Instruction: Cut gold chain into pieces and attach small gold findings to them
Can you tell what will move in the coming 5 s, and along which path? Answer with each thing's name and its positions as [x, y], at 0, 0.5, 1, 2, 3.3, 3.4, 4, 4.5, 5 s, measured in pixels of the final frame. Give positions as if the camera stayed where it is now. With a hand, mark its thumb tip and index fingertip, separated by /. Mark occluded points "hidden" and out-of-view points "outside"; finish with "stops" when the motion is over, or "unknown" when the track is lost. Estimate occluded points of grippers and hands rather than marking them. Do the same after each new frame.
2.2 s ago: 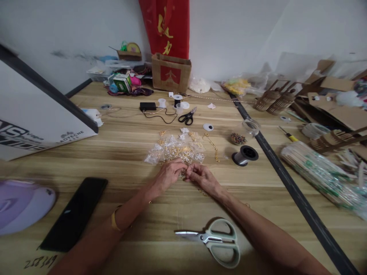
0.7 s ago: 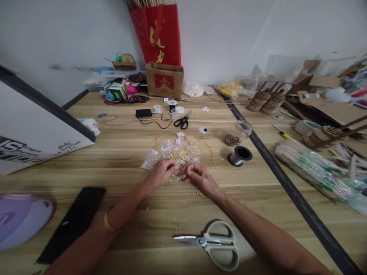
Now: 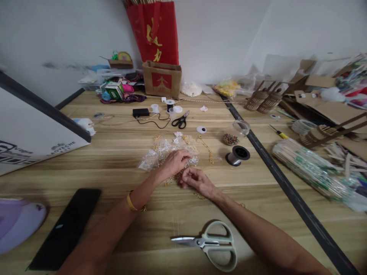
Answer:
left hand: [187, 159]/[193, 159] [173, 166]/[177, 166] [173, 171]/[175, 173] [174, 171]/[176, 172] [174, 171]/[176, 172] [174, 171]/[175, 172] [174, 170]/[177, 171] [173, 168]/[175, 169] [174, 168]/[178, 168]
right hand: [184, 178]/[184, 181] [189, 170]/[189, 174] [188, 170]/[189, 173] [189, 169]/[189, 171] [189, 170]/[189, 168] [189, 170]/[189, 168] [188, 171]/[189, 170] [185, 174]/[185, 173] [183, 176]/[184, 179]

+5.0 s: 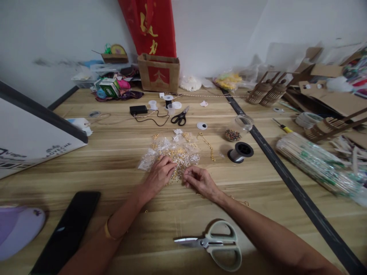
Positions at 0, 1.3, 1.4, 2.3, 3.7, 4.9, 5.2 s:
left hand: [175, 168]/[179, 168] [173, 169]/[173, 172] [173, 168]/[173, 172] [170, 163]/[171, 166] [174, 167]/[178, 167] stops
right hand: [184, 176]/[185, 179] [184, 176]/[185, 178] [184, 176]/[185, 178] [184, 176]/[185, 178] [188, 170]/[189, 172] [191, 168]/[192, 170] [190, 168]/[191, 170]

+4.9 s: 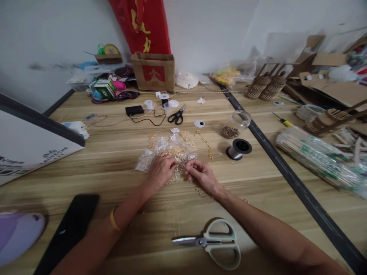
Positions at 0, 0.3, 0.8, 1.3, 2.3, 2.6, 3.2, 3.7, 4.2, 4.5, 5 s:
small gold finding: hidden hidden hidden [172, 163] [181, 174] [181, 174] [181, 174] [183, 173] [181, 172] [181, 172] [178, 172]
left hand: [177, 165]/[177, 167] [177, 165]/[177, 167] [177, 164]/[177, 167] [173, 165]/[172, 166] [182, 175]/[181, 175] [183, 175]/[181, 176] [181, 177]/[182, 177] [183, 175]/[184, 176] [182, 173]/[182, 174] [181, 173]/[182, 174] [180, 173]/[178, 173]
right hand: [187, 167]/[188, 170] [186, 168]/[188, 170] [186, 169]/[188, 170] [187, 169]/[188, 170] [185, 171]/[186, 172] [183, 174]/[184, 175] stops

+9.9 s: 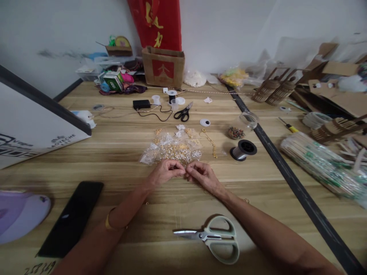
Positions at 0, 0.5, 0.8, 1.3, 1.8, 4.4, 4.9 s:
thin gold chain piece: [203, 189] [205, 190] [205, 190] [206, 191] [205, 191] [211, 187] [208, 189]
right hand: [188, 170]/[188, 174] [191, 167]/[188, 172] [191, 167]/[188, 170] [185, 178]/[184, 174] [185, 180]/[184, 173] [197, 155]/[198, 158] [196, 159]/[197, 161]

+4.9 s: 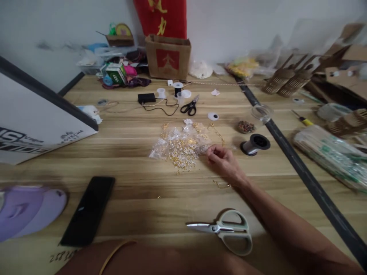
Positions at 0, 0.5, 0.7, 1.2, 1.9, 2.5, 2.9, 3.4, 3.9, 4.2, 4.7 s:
small gold finding: hidden hidden hidden hidden hidden hidden [192, 153] [186, 156] [188, 155] hidden hidden
right hand: [207, 154]/[208, 157] [205, 163]/[206, 166] [208, 156]/[209, 160] [208, 156]/[210, 159] [211, 153]/[211, 156] [210, 154]/[211, 158] [207, 158]/[208, 161] stops

